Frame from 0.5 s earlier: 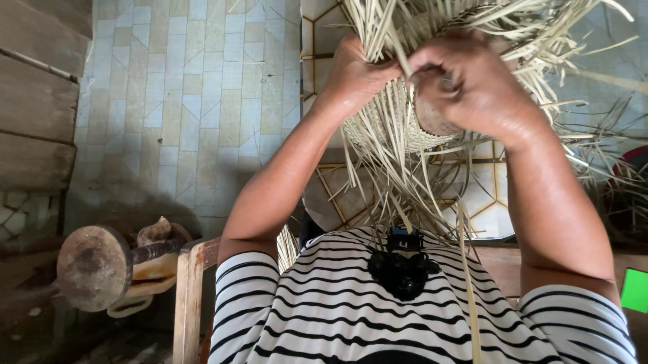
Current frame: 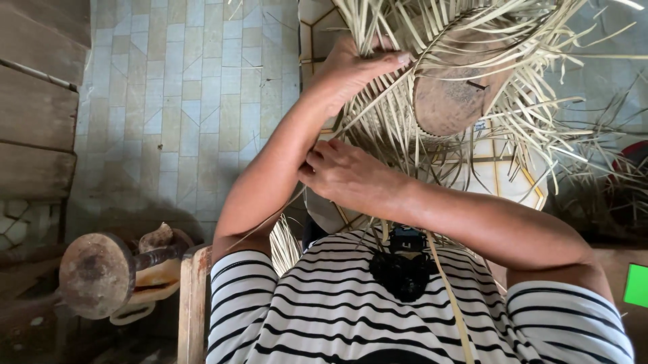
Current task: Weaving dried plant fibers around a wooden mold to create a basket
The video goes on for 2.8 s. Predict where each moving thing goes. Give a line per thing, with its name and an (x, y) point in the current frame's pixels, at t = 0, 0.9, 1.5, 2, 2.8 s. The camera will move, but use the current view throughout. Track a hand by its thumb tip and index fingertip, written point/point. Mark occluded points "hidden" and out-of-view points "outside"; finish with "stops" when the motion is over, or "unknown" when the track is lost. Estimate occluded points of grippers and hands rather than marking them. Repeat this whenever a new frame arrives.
partly woven fiber basket on wooden mold: (440, 81) (430, 87) (430, 90) (424, 95) (417, 92)
left hand: (406, 60)/(394, 48) (335, 128)/(337, 118) (338, 129)/(344, 126) (332, 133)/(342, 130) (333, 133)/(337, 127)
right hand: (332, 173)/(305, 166) (303, 172)/(297, 168) (421, 139)/(437, 95) (318, 88)/(355, 97) (352, 132)/(319, 118)

